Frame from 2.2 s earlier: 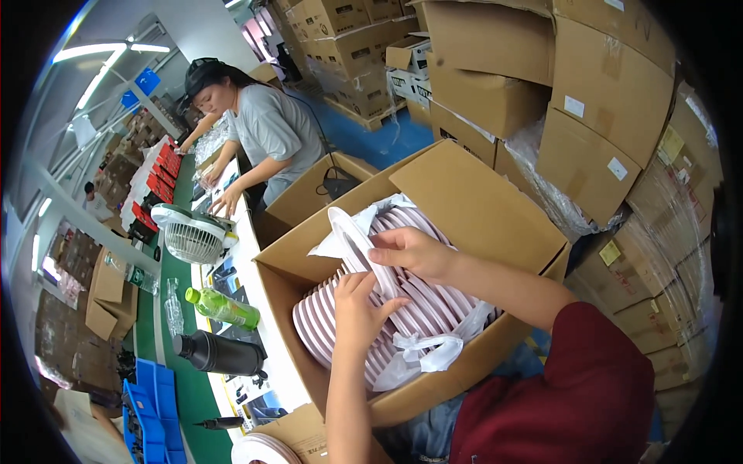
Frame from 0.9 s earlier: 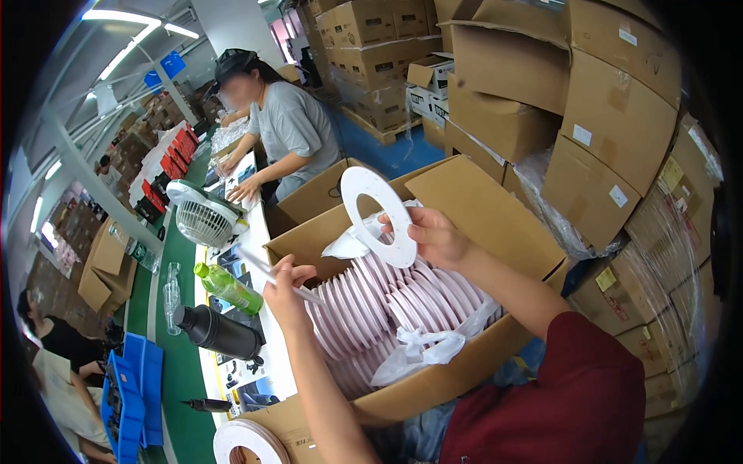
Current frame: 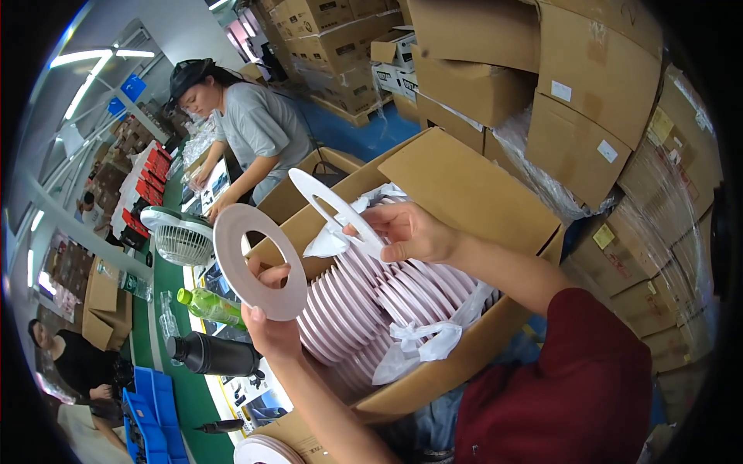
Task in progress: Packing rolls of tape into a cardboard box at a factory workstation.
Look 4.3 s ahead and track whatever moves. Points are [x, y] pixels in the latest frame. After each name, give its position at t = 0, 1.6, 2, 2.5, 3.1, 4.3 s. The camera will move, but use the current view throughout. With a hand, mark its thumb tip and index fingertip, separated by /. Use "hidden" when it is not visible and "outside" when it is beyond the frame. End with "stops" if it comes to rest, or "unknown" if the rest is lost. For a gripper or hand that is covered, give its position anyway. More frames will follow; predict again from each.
pale pink flat ring: [260, 262] [293, 269] [296, 269] [299, 265] stops
pale pink flat ring: [339, 213] [394, 164] [407, 169] [399, 149] [380, 169] [330, 206]
left hand: [258, 298]/[262, 259] [292, 282]/[298, 266] [300, 279]/[302, 263] [307, 277]/[308, 263] [309, 274]/[309, 260] [305, 269]/[315, 274]
right hand: [383, 259]/[349, 227] [403, 207]/[378, 186] [411, 188]/[388, 167] [404, 201]/[390, 164] [403, 157]/[394, 158] [381, 177]/[367, 176]

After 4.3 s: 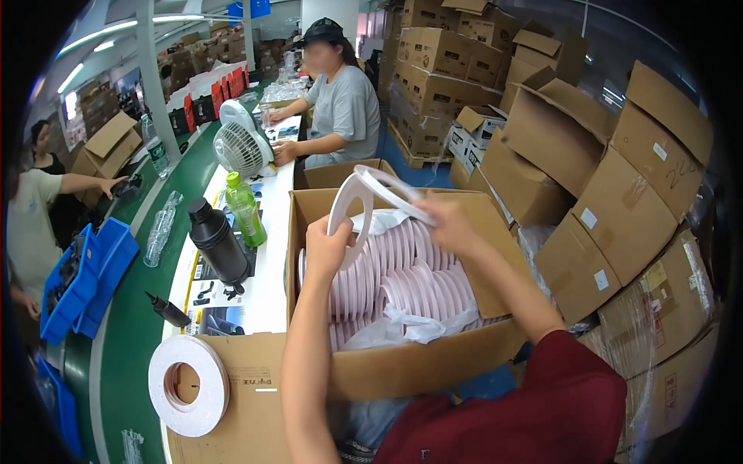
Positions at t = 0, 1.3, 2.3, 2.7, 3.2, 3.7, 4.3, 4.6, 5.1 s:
pale pink flat ring: [351, 220] [329, 194] [381, 203] [336, 205] [386, 230] [229, 289] [175, 392] stops
pale pink flat ring: [395, 194] [422, 202] [421, 201] [417, 206] [391, 227] [225, 286] [173, 391] stops
left hand: [350, 224]/[353, 234] [327, 204]/[330, 212] [371, 226]/[374, 214] [307, 206]/[326, 196] [360, 214]/[355, 210] [182, 285]/[159, 262] [165, 388]/[144, 373] [162, 382]/[143, 369] [168, 374]/[153, 351]
right hand: [442, 196]/[433, 190] [429, 229]/[420, 216] [431, 222]/[423, 218] [450, 214]/[433, 210] [428, 215]/[431, 195] [410, 248]/[403, 218] [395, 266]/[384, 255] [396, 274]/[386, 271] [401, 278]/[389, 277]

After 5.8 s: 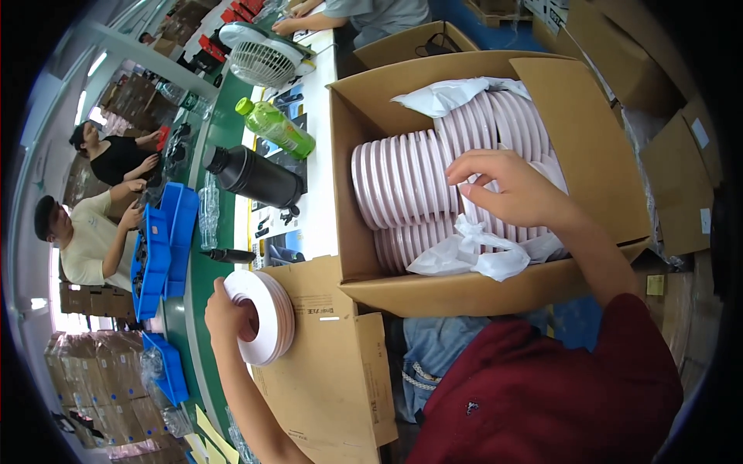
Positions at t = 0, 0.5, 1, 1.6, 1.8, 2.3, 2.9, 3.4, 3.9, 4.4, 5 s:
pale pink flat ring: hidden hidden [462, 206] [444, 181] [439, 112] [437, 94] [423, 109] [371, 97] [355, 96] [389, 99] [410, 101]
pale pink flat ring: hidden hidden [471, 205] [452, 179] [447, 109] [446, 91] [480, 97] [484, 94] [482, 80] [493, 94] [472, 86]
left hand: [244, 306]/[222, 281] [274, 242]/[261, 228] [479, 211]/[450, 230] [441, 148]/[442, 164] [459, 113]/[450, 124] [465, 135]/[457, 124] [389, 110]/[413, 98] [360, 100]/[367, 90] [296, 119]/[339, 93] [335, 110]/[372, 96] [371, 99]/[400, 108]
right hand: [471, 190]/[458, 186] [468, 249]/[455, 234] [486, 178]/[488, 173] [477, 137]/[472, 131] [477, 144]/[459, 119] [465, 162]/[461, 129] [502, 110]/[479, 101] [506, 110]/[484, 102] [500, 118]/[481, 97] [503, 115]/[483, 90] [489, 113]/[484, 109]

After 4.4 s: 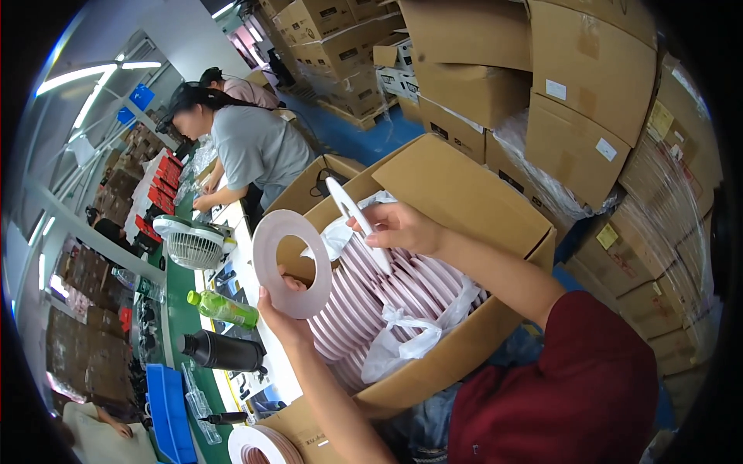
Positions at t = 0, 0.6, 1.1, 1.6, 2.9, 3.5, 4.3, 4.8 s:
pale pink flat ring: [291, 264] [306, 260] [285, 256] [292, 252] [288, 248] [224, 244] [305, 229] [292, 214]
pale pink flat ring: [358, 225] [347, 222] [340, 131] [325, 185] [344, 153] [349, 215] [359, 208] [358, 208]
left hand: [257, 289]/[279, 267] [277, 273]/[301, 268] [277, 277]/[292, 274] [283, 269]/[298, 272] [280, 269]/[277, 255] [265, 261]/[246, 254] [307, 249]/[293, 240] [303, 254]/[294, 252]
right hand: [368, 240]/[351, 225] [366, 238]/[364, 234] [357, 163]/[355, 162] [356, 203]/[352, 201] [357, 204]/[355, 200] [371, 227]/[368, 217] [371, 210]/[366, 205] [370, 212]/[361, 207]

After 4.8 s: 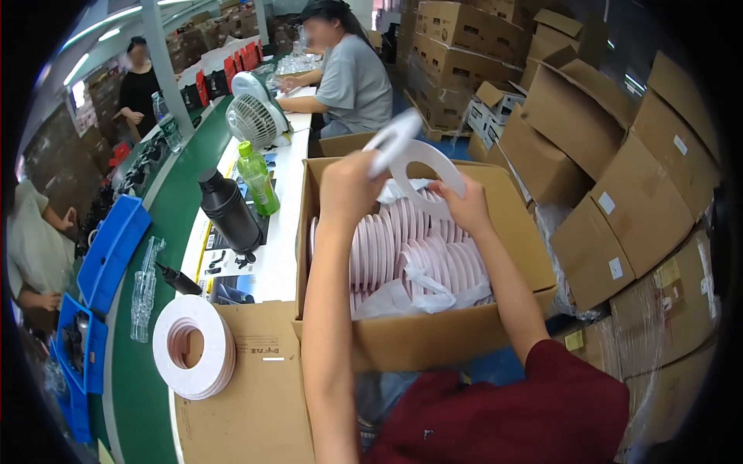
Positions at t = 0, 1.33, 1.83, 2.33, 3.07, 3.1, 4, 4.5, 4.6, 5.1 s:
pale pink flat ring: [392, 143] [411, 197] [394, 201] [178, 344] [189, 348] [189, 348] [189, 348] [189, 348] [189, 348] hidden
pale pink flat ring: [427, 180] [414, 195] [396, 198] [177, 339] [191, 340] stops
pale pink flat ring: hidden hidden hidden hidden hidden hidden [410, 273] [411, 251] [410, 228] [421, 193]
pale pink flat ring: hidden hidden hidden hidden hidden hidden [419, 270] [418, 248] [418, 226] [428, 191]
left hand: [385, 175]/[379, 169] [377, 169]/[395, 180] [357, 185]/[341, 168] [150, 333]/[131, 328] [154, 334]/[126, 333] [159, 320]/[134, 321] [419, 271]/[393, 289] [424, 246]/[407, 269] [418, 221]/[408, 245] [440, 234]/[421, 231]
right hand: [441, 186]/[436, 179] [439, 182]/[451, 158] [436, 195]/[447, 163] [427, 207]/[422, 181] [417, 224]/[412, 218] [415, 226]/[415, 225] [431, 297]/[423, 238] [432, 250]/[429, 217] [431, 231]/[428, 210] [436, 199]/[420, 204]

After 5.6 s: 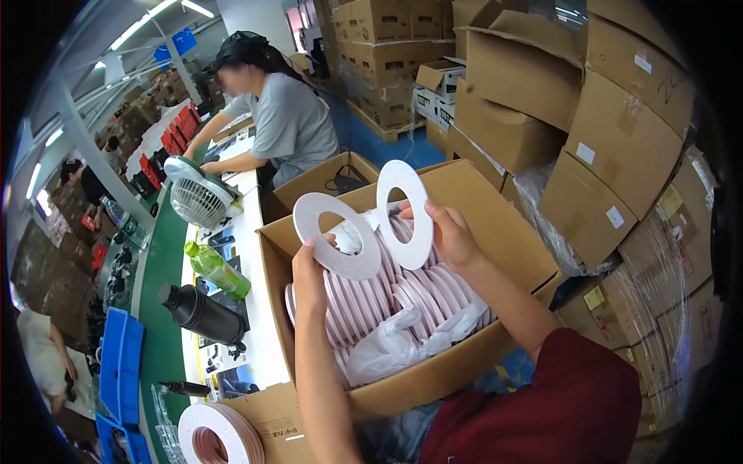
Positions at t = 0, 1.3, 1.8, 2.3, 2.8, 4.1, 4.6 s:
pale pink flat ring: [337, 235] [322, 231] [321, 236] [323, 239] [317, 232] [310, 238] [311, 235]
pale pink flat ring: [404, 215] [402, 225] [405, 186] [412, 199] [405, 130] [368, 138] [348, 192]
left hand: [310, 238]/[334, 237] [302, 235]/[308, 229] [285, 235]/[313, 231] [292, 236]/[318, 237] [316, 237]/[322, 235] [311, 236]/[311, 237] [308, 236]/[310, 239]
right hand: [429, 202]/[405, 212] [415, 209]/[396, 218] [412, 214]/[404, 199] [415, 214]/[419, 216] [408, 170]/[405, 167] [396, 191]/[378, 178] [394, 193]/[381, 187]

